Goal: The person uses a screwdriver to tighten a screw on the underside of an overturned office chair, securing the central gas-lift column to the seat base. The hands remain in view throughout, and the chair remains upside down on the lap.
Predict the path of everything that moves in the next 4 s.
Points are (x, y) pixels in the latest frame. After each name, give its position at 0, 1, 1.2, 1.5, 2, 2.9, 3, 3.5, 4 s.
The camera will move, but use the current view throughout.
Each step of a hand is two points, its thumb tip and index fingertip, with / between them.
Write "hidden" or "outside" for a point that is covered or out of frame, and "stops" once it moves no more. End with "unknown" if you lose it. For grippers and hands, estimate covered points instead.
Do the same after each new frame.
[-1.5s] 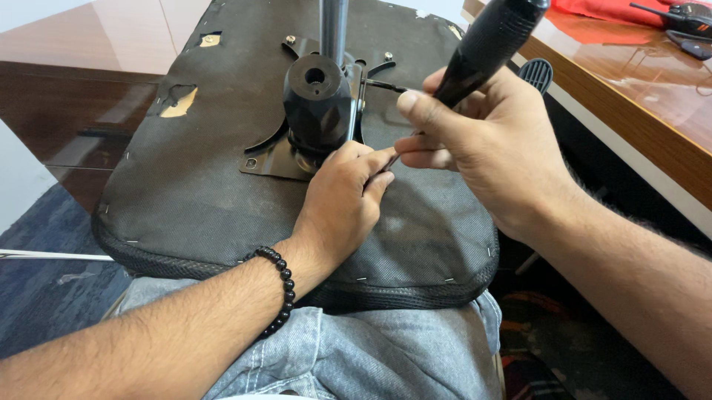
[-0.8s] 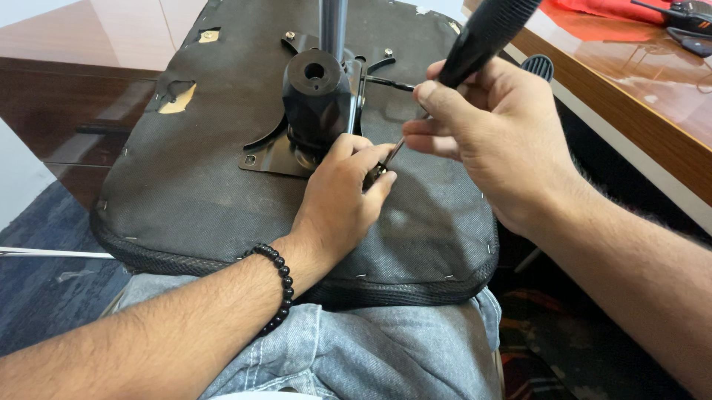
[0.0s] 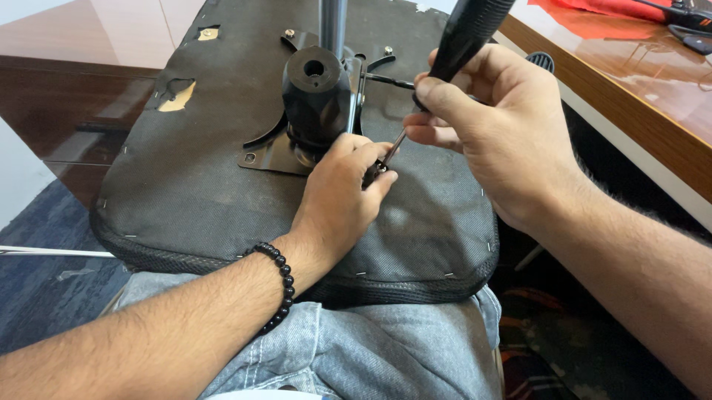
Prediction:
black-handled screwdriver: (452, 56) (447, 54) (460, 56) (446, 46) (454, 46) (454, 53) (456, 53) (459, 53) (470, 53)
left hand: (392, 176)/(388, 153) (388, 169)/(391, 146) (386, 167)/(391, 143) (386, 167)/(393, 143) (389, 168)/(392, 150) (390, 169)/(396, 145) (386, 169)/(398, 140) (394, 175)/(389, 149) (385, 168)/(397, 140)
right hand: (429, 89)/(433, 75) (417, 104)/(420, 79) (412, 103)/(424, 86) (413, 93)/(424, 79) (425, 89)/(428, 66) stops

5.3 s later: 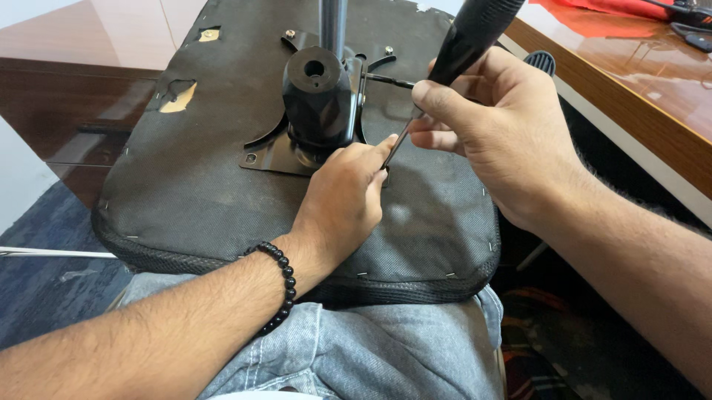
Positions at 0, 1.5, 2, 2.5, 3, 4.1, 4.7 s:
black-handled screwdriver: (454, 58) (450, 56) (450, 56) (435, 56) (447, 56) (459, 60) (448, 54)
left hand: (383, 172)/(396, 139) (385, 169)/(396, 145) (388, 171)/(394, 144) (385, 173)/(388, 154) (389, 172)/(391, 151) (386, 173)/(388, 142) (384, 173)/(392, 142)

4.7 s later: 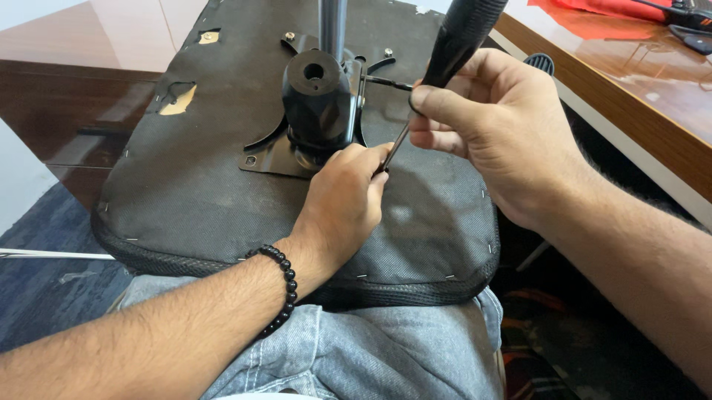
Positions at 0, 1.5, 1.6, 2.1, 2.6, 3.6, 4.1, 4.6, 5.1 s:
black-handled screwdriver: (447, 58) (453, 59) (454, 61) (463, 65) (455, 63) (471, 61) (451, 60) stops
left hand: (384, 176)/(392, 145) (385, 174)/(392, 150) (383, 175)/(390, 153) (386, 174)/(390, 155) (391, 180)/(385, 152) (388, 176)/(393, 156) (390, 178)/(385, 159) stops
right hand: (419, 94)/(425, 85) (424, 95)/(430, 78) (428, 94)/(428, 71) (427, 94)/(432, 71) (433, 95)/(435, 66) (435, 90)/(438, 70) (427, 94)/(427, 78) (428, 96)/(426, 64) (428, 96)/(430, 72)

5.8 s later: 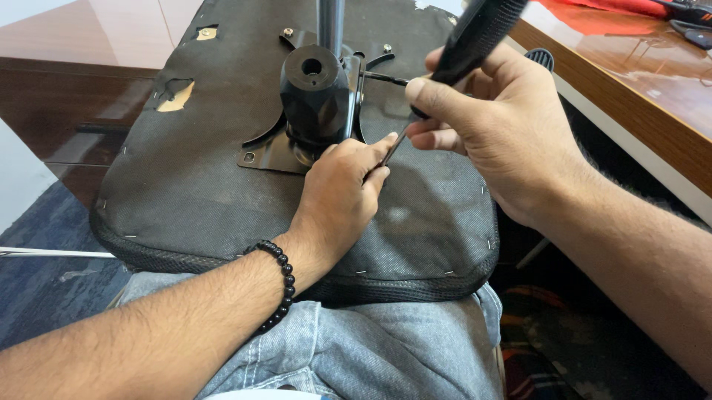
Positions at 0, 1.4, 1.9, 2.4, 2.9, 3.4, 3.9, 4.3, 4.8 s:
black-handled screwdriver: (458, 58) (448, 54) (446, 56) (449, 64) (418, 65) (406, 100) (407, 141) (392, 152) (409, 196)
left hand: (386, 170)/(394, 139) (391, 178)/(384, 160) (385, 171)/(388, 151) (387, 171)/(387, 155) (384, 171)/(382, 159) (364, 159)/(357, 150) (376, 157)/(380, 159) (363, 133)/(382, 141) (376, 138)/(401, 173)
right hand: (419, 93)/(423, 79) (424, 91)/(430, 81) (418, 93)/(430, 79) (415, 98)/(420, 94) (393, 108)/(415, 96) (379, 144)/(381, 106) (367, 150)/(396, 113) (354, 164)/(403, 152) (381, 166)/(385, 196)

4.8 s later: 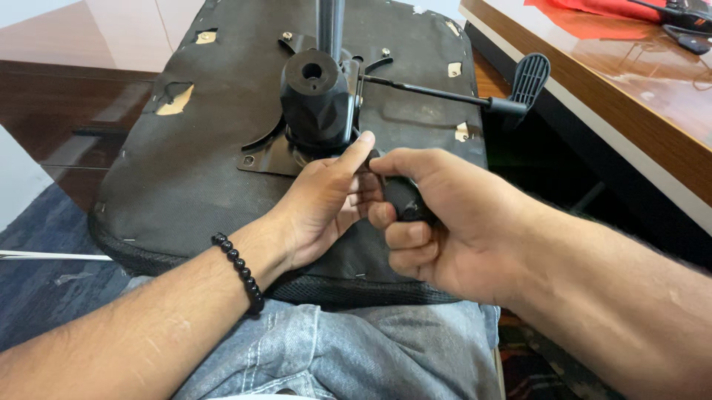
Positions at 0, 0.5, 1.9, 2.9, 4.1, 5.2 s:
black-handled screwdriver: (400, 193) (404, 187) (392, 194) (392, 208) (393, 193) (388, 192)
left hand: (368, 137)/(393, 171) (374, 126)/(382, 195) (368, 145)/(391, 187) (369, 140)/(393, 193) (375, 135)/(379, 195) (360, 132)/(393, 184)
right hand: (372, 164)/(376, 194) (390, 151)/(374, 177) (380, 160)/(369, 196) (366, 178)/(361, 200) (397, 166)/(367, 199) (393, 167)/(371, 194)

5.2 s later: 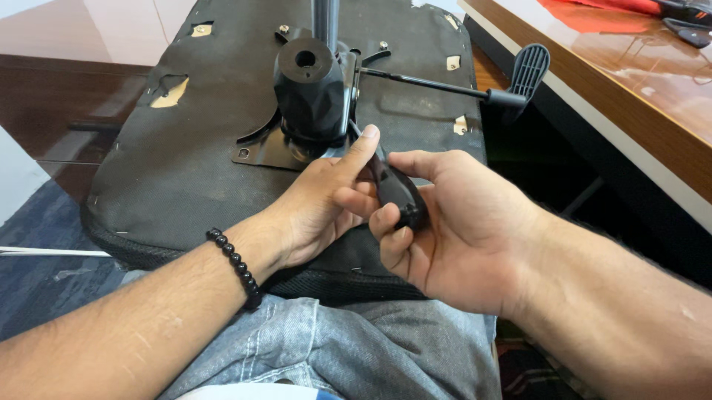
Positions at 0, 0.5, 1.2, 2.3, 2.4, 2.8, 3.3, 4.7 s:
black-handled screwdriver: (393, 187) (398, 193) (393, 187) (405, 181) (405, 181) (400, 174) (407, 180) (402, 180)
left hand: (365, 126)/(397, 179) (369, 136)/(398, 182) (368, 136)/(397, 183) (351, 143)/(350, 146) (350, 150)/(345, 150) (364, 198)/(351, 158) (359, 180)/(349, 148) (367, 177)/(343, 188)
right hand: (398, 161)/(375, 188) (382, 159)/(376, 188) (385, 151)/(371, 185) (389, 144)/(382, 170) (393, 146)/(381, 173) (396, 141)/(375, 175) (387, 147)/(382, 177) (395, 154)/(387, 179)

